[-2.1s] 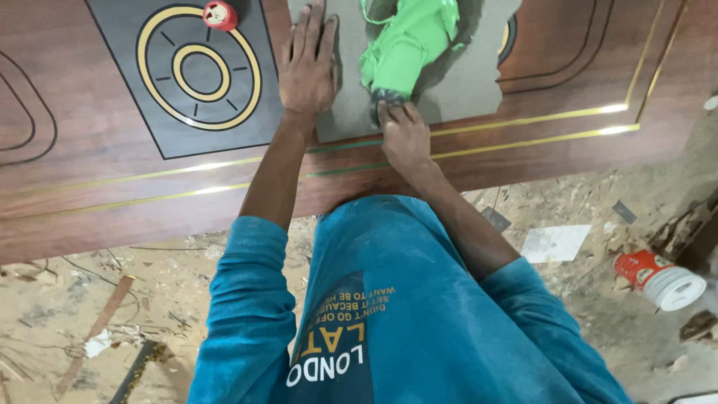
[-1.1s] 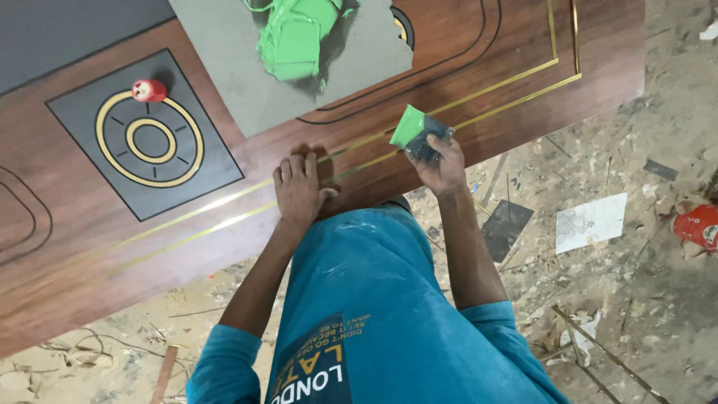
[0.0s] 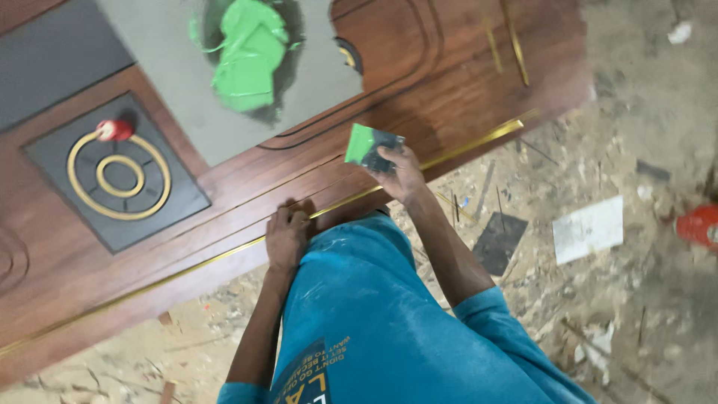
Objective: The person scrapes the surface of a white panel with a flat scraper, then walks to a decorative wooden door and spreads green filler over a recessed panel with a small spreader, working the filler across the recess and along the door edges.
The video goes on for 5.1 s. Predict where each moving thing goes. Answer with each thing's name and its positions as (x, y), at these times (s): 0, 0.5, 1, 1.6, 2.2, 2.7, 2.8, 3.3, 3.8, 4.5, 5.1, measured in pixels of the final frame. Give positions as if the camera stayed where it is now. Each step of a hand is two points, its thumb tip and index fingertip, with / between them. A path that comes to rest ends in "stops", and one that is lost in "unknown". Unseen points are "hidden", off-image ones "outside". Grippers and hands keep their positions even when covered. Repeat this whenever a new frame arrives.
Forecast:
small flat metal spreader: (374, 148) (289, 85) (252, 84) (444, 149) (538, 168) (618, 97) (616, 89) (601, 73) (611, 76) (596, 72) (518, 102)
pair of long gold trim strips: (230, 254) (365, 187) stops
pair of short gold trim strips: (503, 34) (503, 34) (503, 34) (503, 34) (503, 34) (469, 17) (460, 19) (452, 22) outside outside (542, 6)
left hand: (307, 222)/(305, 218) (271, 167)/(252, 150) (255, 142)/(233, 123) (332, 208)/(318, 192) (437, 149)/(436, 127) (469, 77)/(481, 74) (470, 75)/(477, 74) (450, 88)/(452, 85) (493, 73)/(496, 74) (533, 42)/(531, 43) (420, 190)/(408, 173)
right hand: (375, 137)/(371, 126) (290, 84)/(287, 75) (260, 93)/(250, 80) (446, 145)/(444, 130) (552, 172)/(544, 156) (634, 101)/(623, 88) (631, 92)/(620, 79) (615, 74)/(603, 64) (626, 78)/(614, 65) (607, 75)/(599, 61) (532, 109)/(523, 99)

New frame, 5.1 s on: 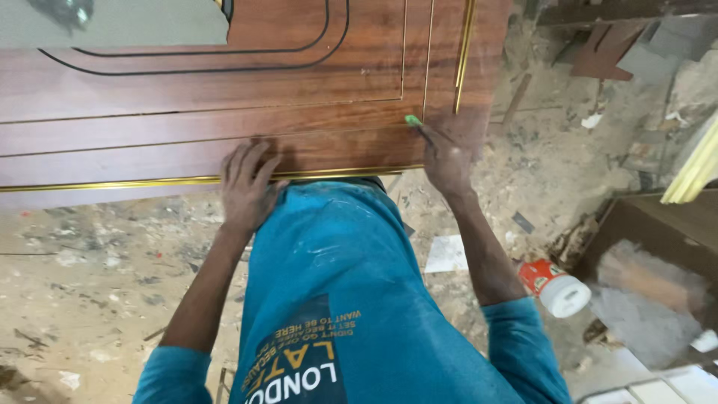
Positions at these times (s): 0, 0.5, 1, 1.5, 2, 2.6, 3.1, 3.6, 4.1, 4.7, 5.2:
small flat metal spreader: (418, 127) (422, 142) (406, 125) (398, 111) (383, 93) (311, 110) (311, 96) (323, 139) (331, 120) hidden hidden
left hand: (287, 179)/(276, 156) (273, 187)/(267, 168) (273, 190)/(269, 168) (275, 189)/(271, 167) (276, 189)/(271, 165) (198, 168)/(175, 147) (125, 159)/(117, 137) (123, 158)/(120, 143) (124, 153)/(119, 137) (99, 19)/outside (112, 39)/(76, 8)
right hand: (428, 140)/(423, 126) (438, 152)/(431, 140) (412, 127)/(414, 118) (402, 130)/(393, 114) (385, 97)/(385, 89) (322, 143)/(309, 120) (321, 95)/(322, 84) (325, 158)/(315, 143) (332, 123)/(342, 113) outside unknown

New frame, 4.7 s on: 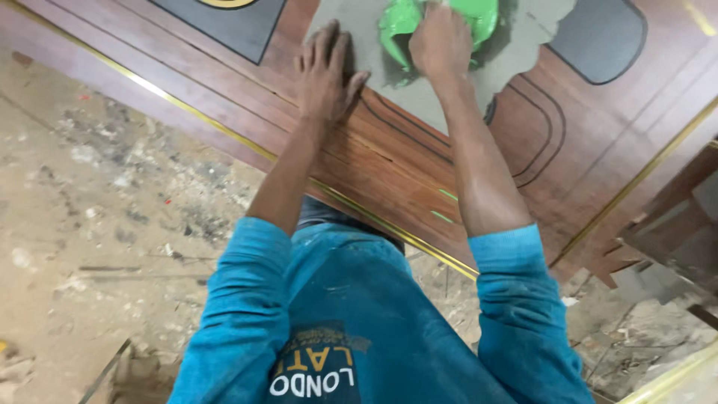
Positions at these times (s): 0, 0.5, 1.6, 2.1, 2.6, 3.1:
small flat metal spreader: hidden hidden (435, 187) (363, 187) (421, 218) (314, 132)
pair of long gold trim strips: (151, 88) (151, 88) (151, 88) (151, 88) (165, 102) (149, 87)
left hand: (365, 71)/(343, 30) (360, 85)/(357, 55) (187, 98)/(186, 81) (191, 101)/(188, 82) (186, 99)/(188, 83) (194, 95)/(190, 76)

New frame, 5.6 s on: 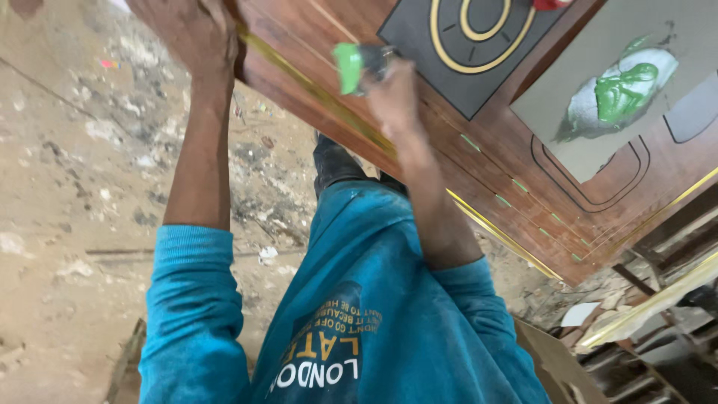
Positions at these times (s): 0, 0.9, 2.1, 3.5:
small flat metal spreader: (362, 67) outside (326, 3) (439, 143)
pair of long gold trim strips: (348, 120) (348, 120) (336, 109) (356, 126)
left hand: outside outside outside (231, 30)/outside
right hand: (364, 83)/(362, 75) (301, 24)/outside (325, 4)/outside (438, 145)/(448, 130)

